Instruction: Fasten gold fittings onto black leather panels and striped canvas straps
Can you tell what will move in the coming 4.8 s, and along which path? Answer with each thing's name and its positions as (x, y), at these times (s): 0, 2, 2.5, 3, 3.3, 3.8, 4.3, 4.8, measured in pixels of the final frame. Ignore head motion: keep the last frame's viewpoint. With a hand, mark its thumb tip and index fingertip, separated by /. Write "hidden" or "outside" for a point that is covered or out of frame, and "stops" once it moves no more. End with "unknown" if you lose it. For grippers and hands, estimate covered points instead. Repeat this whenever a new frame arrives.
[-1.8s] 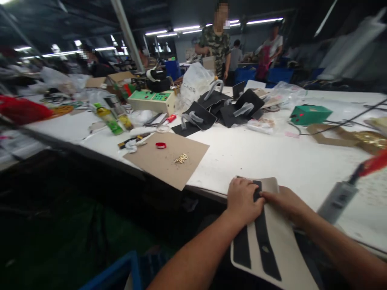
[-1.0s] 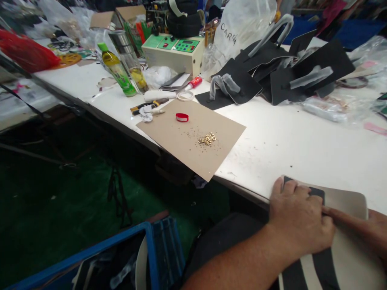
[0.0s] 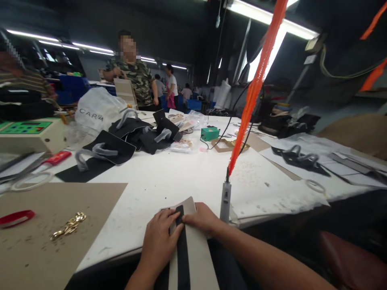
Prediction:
black leather panel with striped canvas back: (189, 250) (183, 227) (182, 226) (187, 265) (187, 267) (185, 270) (184, 265) (178, 243)
small gold screw: hidden hidden hidden hidden (193, 221) (185, 219) (178, 218) (178, 222)
left hand: (178, 223)/(179, 213) (181, 239)/(178, 222) (181, 240)/(178, 222) (181, 229)/(180, 217) (181, 229)/(180, 217) (181, 226)/(179, 217) (181, 227)/(179, 216) (178, 230)/(179, 220)

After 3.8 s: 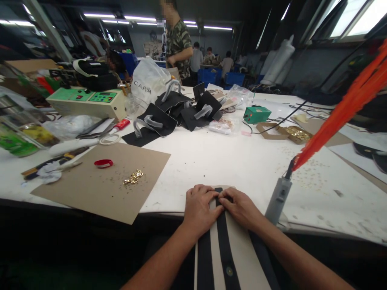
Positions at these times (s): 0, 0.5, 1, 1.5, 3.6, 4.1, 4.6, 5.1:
black leather panel with striped canvas back: (225, 246) (224, 242) (218, 219) (224, 228) (224, 246) (228, 246) (225, 243) (230, 233)
grey electric screwdriver: (278, 201) (278, 201) (278, 201) (278, 201) (237, 170) (253, 162) (286, 203) (317, 217)
small gold screw: (227, 200) (218, 196) (219, 200) (219, 204) (219, 199) (221, 198) (223, 196) (242, 217)
right hand: (222, 199)/(222, 202) (221, 199)/(222, 201) (220, 200)/(218, 202) (275, 217)/(282, 207) (216, 180)/(222, 188) (229, 167)/(226, 166) (276, 215)/(284, 193) (267, 251)/(259, 247)

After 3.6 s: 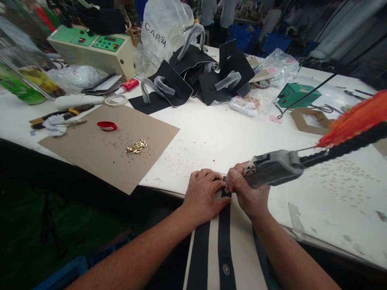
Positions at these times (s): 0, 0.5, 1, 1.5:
black leather panel with striped canvas back: (223, 242) (227, 241) (223, 236) (237, 240)
grey electric screwdriver: (271, 169) (308, 165) (323, 223) (386, 267)
small gold screw: (226, 190) (229, 190) (231, 188) (255, 225)
left hand: (229, 200)/(228, 188) (229, 197)/(231, 187) (233, 194)/(231, 183) (240, 201)/(230, 188)
right hand: (230, 172)/(236, 183) (261, 163)/(250, 157) (297, 228)/(316, 206) (291, 289)/(275, 273)

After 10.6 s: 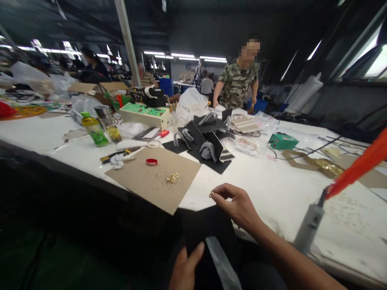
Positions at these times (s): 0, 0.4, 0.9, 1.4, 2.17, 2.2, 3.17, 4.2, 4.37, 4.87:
black leather panel with striped canvas back: (210, 246) (233, 254) (251, 251) (245, 248) (251, 260) (250, 260) outside (235, 249) (237, 240) (239, 226)
gold ring fitting: (211, 195) (245, 248) (263, 249) (260, 244) (260, 245) (262, 247) (285, 288) hidden hidden hidden
left hand: (203, 246)/(203, 238) (233, 261)/(229, 252) (256, 264)/(248, 256) (248, 269)/(239, 251) outside/(259, 270) outside/(259, 270) outside (233, 209)/(229, 197) (232, 204)/(223, 183) (238, 213)/(234, 204)
right hand: (211, 197)/(210, 200) (249, 252)/(247, 253) (266, 252)/(263, 250) (264, 248)/(263, 247) outside/(280, 250) outside/(283, 251) outside/(291, 286) (241, 211)/(243, 214) (240, 210)/(241, 211) (299, 221)/(293, 215)

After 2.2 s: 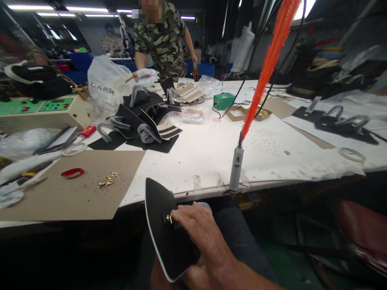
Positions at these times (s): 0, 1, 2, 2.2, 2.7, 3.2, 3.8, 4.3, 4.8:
black leather panel with striped canvas back: (168, 232) (182, 261) (179, 219) (180, 211) (183, 197) (184, 195) (184, 202) (182, 219) (180, 223)
gold ring fitting: (169, 218) (182, 246) hidden hidden hidden hidden hidden hidden hidden
left hand: (194, 251)/(190, 229) (175, 264)/(169, 258) (172, 186)/(170, 176) (170, 182)/(158, 166) (179, 186)/(177, 180) (181, 187)/(177, 179) (183, 186)/(179, 177) (180, 192)/(177, 183) (181, 195)/(176, 185)
right hand: (176, 257)/(178, 217) (194, 264)/(182, 244) (181, 184)/(187, 184) (181, 183)/(186, 182) (219, 172)/(217, 168) (274, 152)/(275, 153) (280, 157)/(279, 157) (274, 159)/(278, 160) unknown

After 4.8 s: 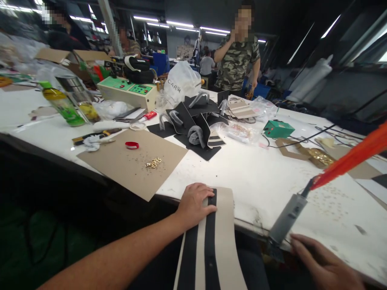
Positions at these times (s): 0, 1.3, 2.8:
black leather panel with striped canvas back: (209, 242) (210, 205) (210, 241)
grey electric screwdriver: (287, 219) (287, 219) (251, 178)
left hand: (215, 210)/(214, 197) (209, 205)/(211, 194) (217, 209)/(215, 195)

